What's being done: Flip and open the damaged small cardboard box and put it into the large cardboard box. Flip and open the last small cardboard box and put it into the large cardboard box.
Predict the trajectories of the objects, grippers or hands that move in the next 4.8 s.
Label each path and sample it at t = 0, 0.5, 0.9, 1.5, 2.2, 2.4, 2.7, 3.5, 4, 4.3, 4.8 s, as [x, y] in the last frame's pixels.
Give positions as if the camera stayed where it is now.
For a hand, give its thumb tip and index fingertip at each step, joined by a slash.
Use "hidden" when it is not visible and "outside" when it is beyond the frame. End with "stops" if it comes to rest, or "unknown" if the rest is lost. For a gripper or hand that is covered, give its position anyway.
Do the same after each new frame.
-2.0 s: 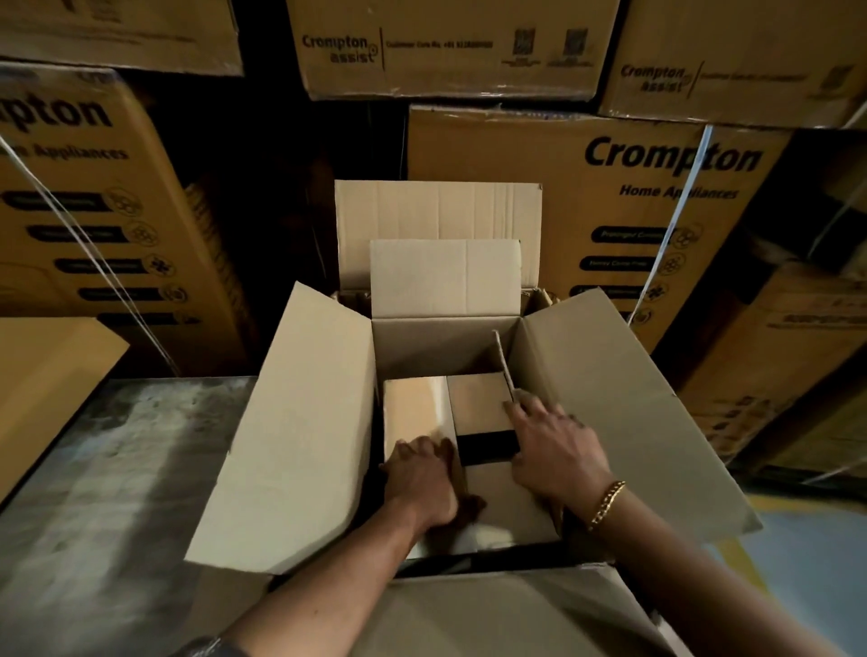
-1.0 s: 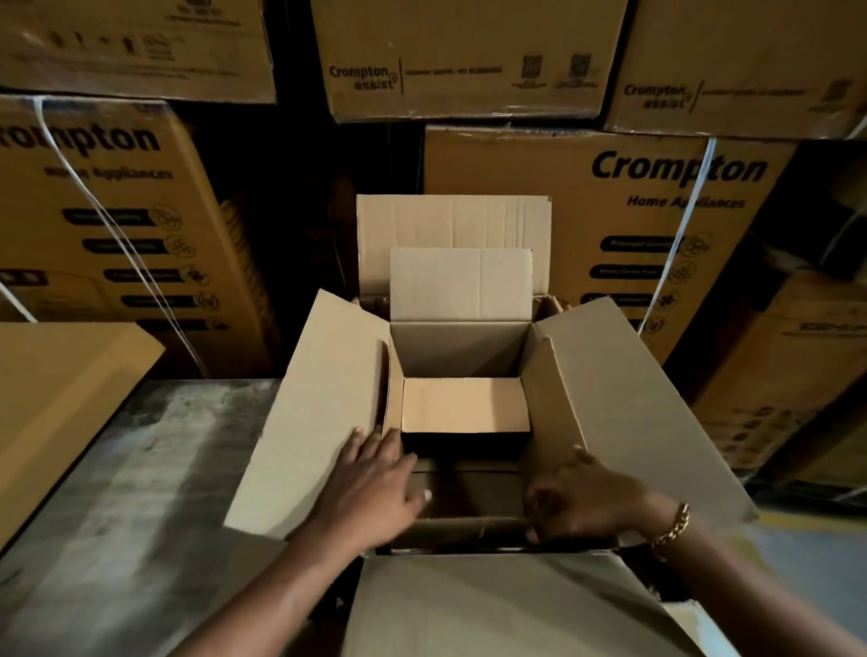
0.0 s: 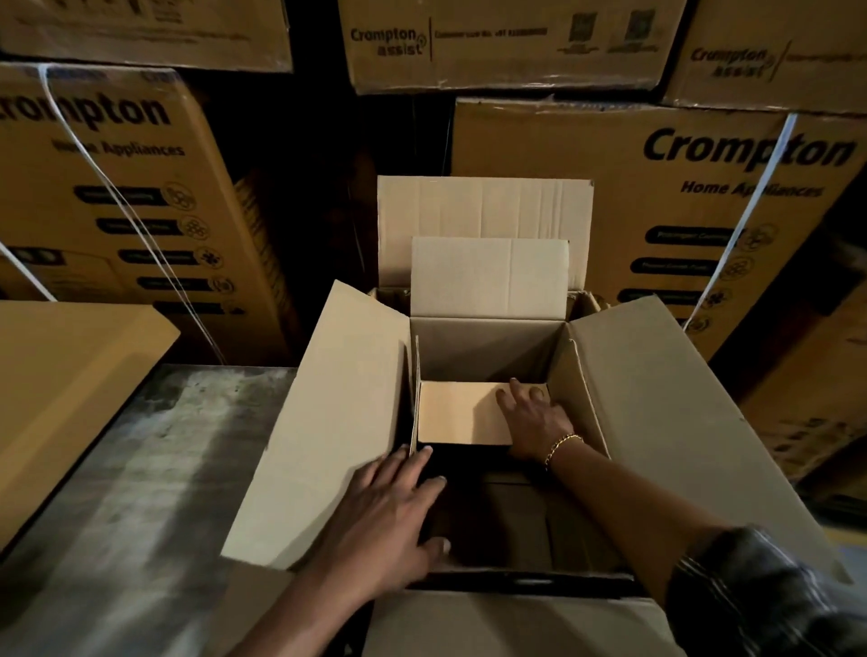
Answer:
left hand: [455, 533]/[454, 458] [444, 411]/[438, 358] [447, 407]/[436, 361] [456, 407]/[443, 361] [466, 467]/[447, 407] [468, 487]/[448, 421] [447, 485]/[430, 421] [448, 476]/[436, 409] [106, 427]/[96, 328] outside outside
right hand: [511, 443]/[502, 389] [530, 342]/[540, 334] [524, 353]/[532, 337] [491, 462]/[512, 473] [512, 590]/[514, 569] [521, 592]/[516, 557] [536, 589]/[527, 543] [572, 476]/[573, 418] [290, 389]/[312, 289] outside outside

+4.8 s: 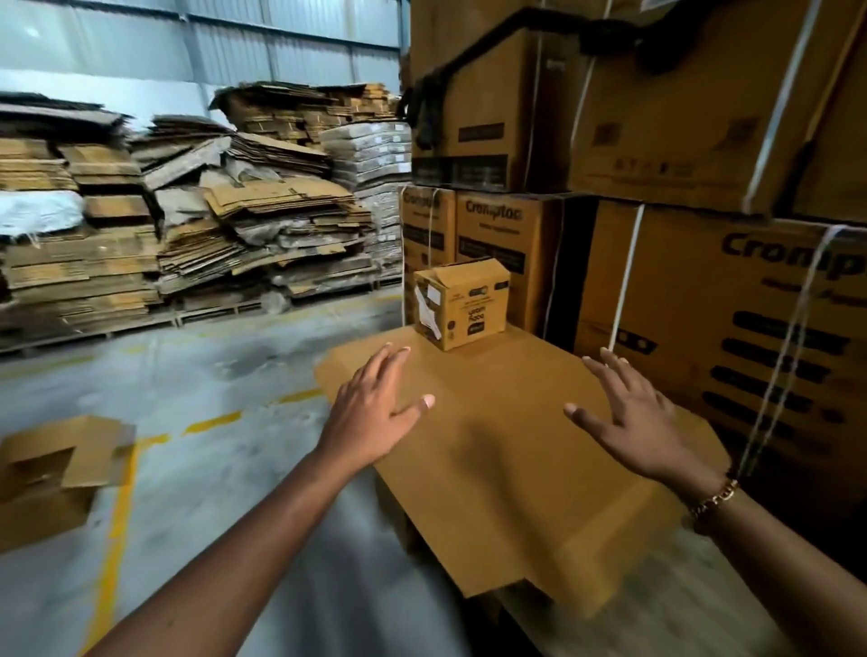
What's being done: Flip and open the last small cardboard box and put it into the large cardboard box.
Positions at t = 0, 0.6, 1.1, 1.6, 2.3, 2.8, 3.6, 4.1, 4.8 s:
damaged yellow-brown box with white labels: [462, 303] [462, 303] [462, 303] [462, 303] [462, 305] [466, 298] [485, 372] [650, 472] hidden
left hand: [430, 395]/[405, 344] [353, 306]/[342, 291] [367, 275]/[374, 281] [400, 263]/[403, 268] [440, 262]/[442, 278] [423, 260]/[433, 275] [415, 312]/[440, 319] [537, 360]/[583, 391] outside
right hand: [569, 402]/[584, 355] [439, 303]/[462, 288] [426, 292]/[449, 287] [443, 279]/[464, 284] [451, 272]/[461, 285] [438, 273]/[462, 283] [409, 342]/[443, 359] [544, 425]/[604, 461] unknown

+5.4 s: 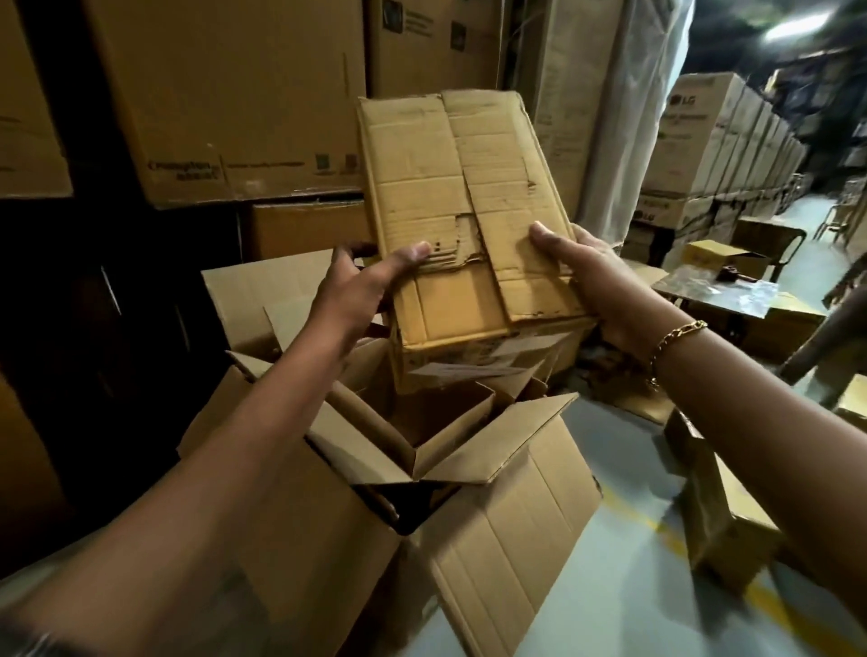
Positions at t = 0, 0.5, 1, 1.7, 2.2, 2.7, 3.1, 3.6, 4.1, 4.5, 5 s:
damaged yellow-brown box with white labels: [471, 244] [466, 285] [464, 316] [452, 320] [449, 323] [450, 326] [447, 330] [441, 332] [427, 343] [442, 358] [412, 391]
left hand: [422, 246]/[385, 245] [427, 230]/[415, 259] [425, 261]/[404, 284] [408, 269]/[405, 292] [407, 275]/[399, 295] [415, 267]/[398, 292] [415, 270]/[397, 296] [414, 260]/[400, 297] [424, 290]/[376, 307] [420, 343]/[397, 368] [419, 423]/[390, 404]
right hand: [532, 234]/[530, 235] [488, 218]/[489, 253] [466, 244]/[468, 275] [450, 256]/[455, 285] [449, 261]/[454, 290] [458, 266]/[465, 293] [457, 268]/[462, 294] [456, 276]/[457, 298] [453, 305]/[453, 329] [463, 321]/[464, 342] [439, 404]/[430, 387]

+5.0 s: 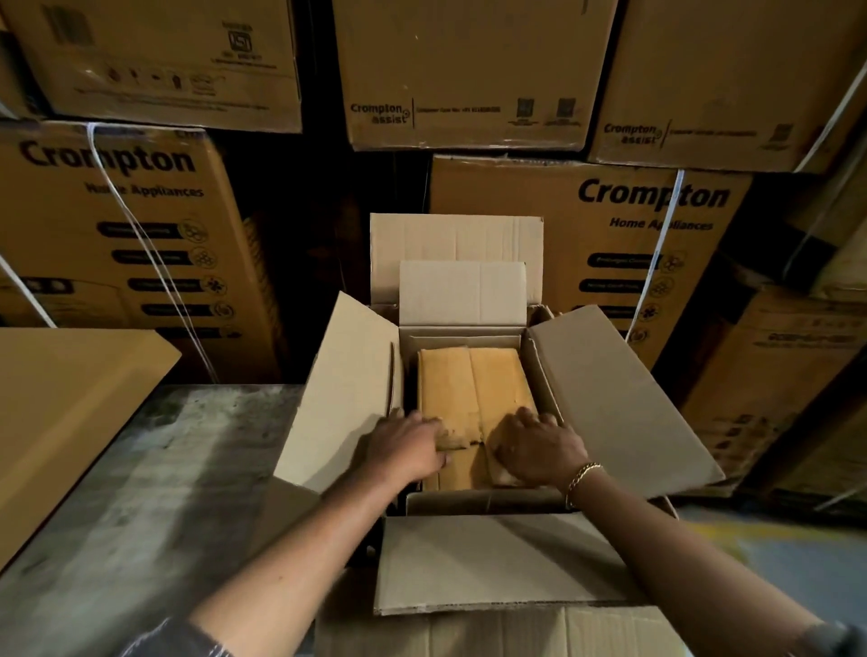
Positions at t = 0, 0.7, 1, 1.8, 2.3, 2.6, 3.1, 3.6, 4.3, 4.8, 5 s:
damaged yellow-brown box with white labels: [474, 413] [489, 415] [491, 412] [480, 411] [487, 434] [485, 429] [485, 412] [479, 409] [481, 409] [485, 404] [489, 411]
left hand: [452, 454]/[441, 414] [452, 436]/[430, 395] [425, 429]/[442, 376] [406, 422]/[407, 404] [476, 473]/[438, 453] [469, 464]/[435, 438] [456, 363]/[432, 328] [437, 364]/[435, 318] [452, 370]/[435, 317] [488, 403]/[472, 392] [481, 438]/[481, 451]
right hand: [491, 447]/[509, 419] [526, 416]/[533, 406] [593, 443]/[573, 401] [536, 390]/[539, 409] [499, 497]/[509, 488] [493, 479]/[504, 481] [479, 385]/[488, 344] [488, 367]/[490, 323] [480, 364]/[490, 324] [499, 412]/[499, 416] [511, 442]/[505, 456]

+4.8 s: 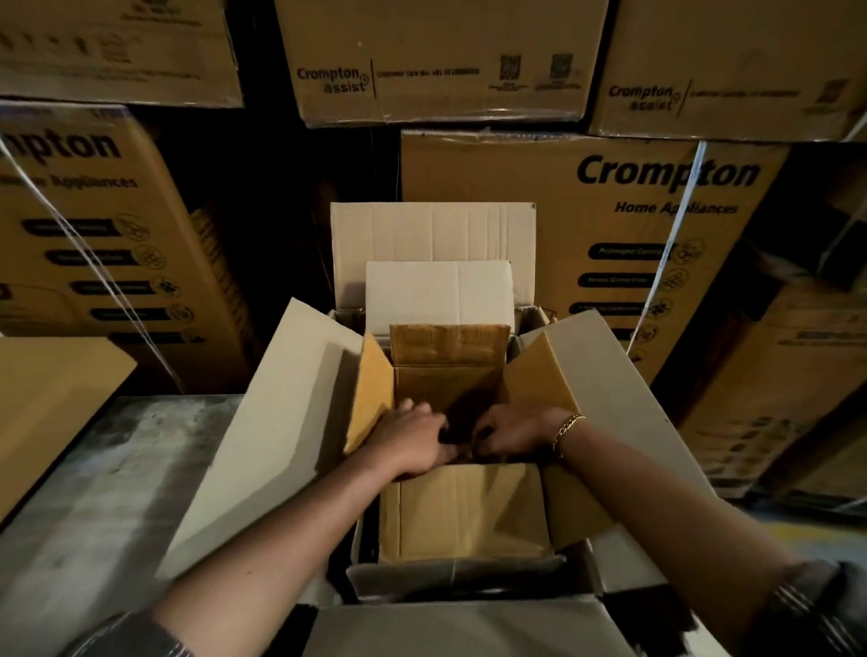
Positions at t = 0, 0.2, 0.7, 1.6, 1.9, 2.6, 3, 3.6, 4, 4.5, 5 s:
damaged yellow-brown box with white labels: [458, 440] [459, 455] [467, 486] [461, 454] [453, 455] [457, 448] [458, 444] [456, 441] [458, 441] [464, 459] [478, 489]
left hand: [460, 440]/[444, 422] [447, 492]/[449, 503] [458, 538]/[452, 552] [420, 482]/[389, 415] [375, 486]/[372, 415] [445, 404]/[429, 343] [452, 384]/[439, 332] [446, 392]/[437, 340] [444, 402]/[436, 352] [466, 525]/[433, 493] [459, 579]/[424, 513]
right hand: [473, 453]/[475, 454] [483, 499]/[478, 512] [463, 564]/[477, 571] [491, 486]/[522, 409] [528, 475]/[541, 411] [433, 536]/[454, 502] [436, 433]/[448, 394] [455, 395]/[464, 343] [458, 403]/[464, 391] [484, 545]/[491, 525] [523, 649]/[492, 539]

